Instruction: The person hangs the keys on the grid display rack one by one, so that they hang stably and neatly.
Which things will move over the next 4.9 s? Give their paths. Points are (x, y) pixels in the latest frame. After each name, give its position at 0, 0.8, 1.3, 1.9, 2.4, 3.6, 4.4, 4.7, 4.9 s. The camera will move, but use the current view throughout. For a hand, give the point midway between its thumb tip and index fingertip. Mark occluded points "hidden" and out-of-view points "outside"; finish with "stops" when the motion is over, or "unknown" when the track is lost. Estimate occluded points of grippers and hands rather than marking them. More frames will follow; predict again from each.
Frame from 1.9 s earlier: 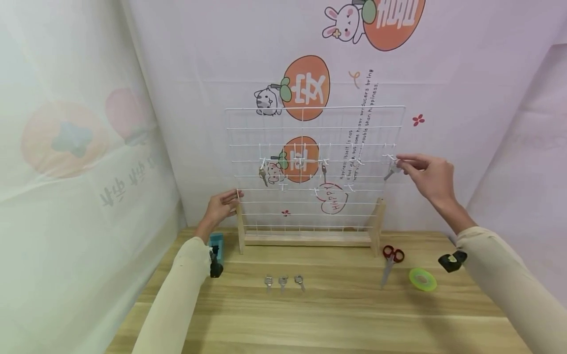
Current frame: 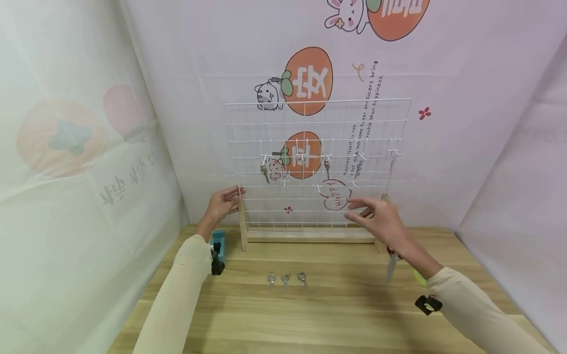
silver key with ring: (271, 280) (271, 280) (271, 280) (272, 279) (270, 278) (281, 242) (286, 197) (285, 197) (282, 193)
right hand: (352, 209) (305, 241) (284, 261) (275, 273) (274, 277) (287, 232) (293, 188) stops

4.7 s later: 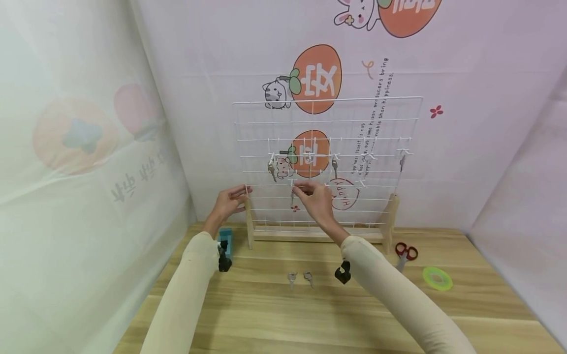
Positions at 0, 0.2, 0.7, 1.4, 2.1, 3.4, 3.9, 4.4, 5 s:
silver key with ring: (291, 279) (291, 279) (291, 279) (291, 279) (291, 279) (303, 257) (314, 231) (325, 207) (328, 198)
right hand: (299, 187) (300, 188) (303, 203) (301, 242) (302, 266) (309, 247) (320, 224) (333, 197) (336, 189)

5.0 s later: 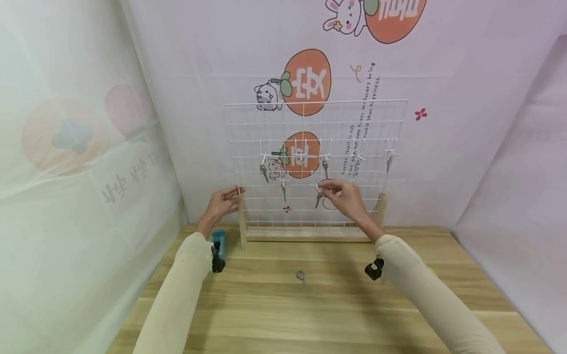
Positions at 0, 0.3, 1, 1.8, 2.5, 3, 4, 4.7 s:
silver key with ring: (301, 276) (301, 276) (301, 276) (301, 276) (300, 276) (298, 276) (309, 257) (337, 220)
right hand: (326, 189) (327, 191) (320, 226) (307, 269) (304, 275) (304, 270) (319, 250) (349, 214)

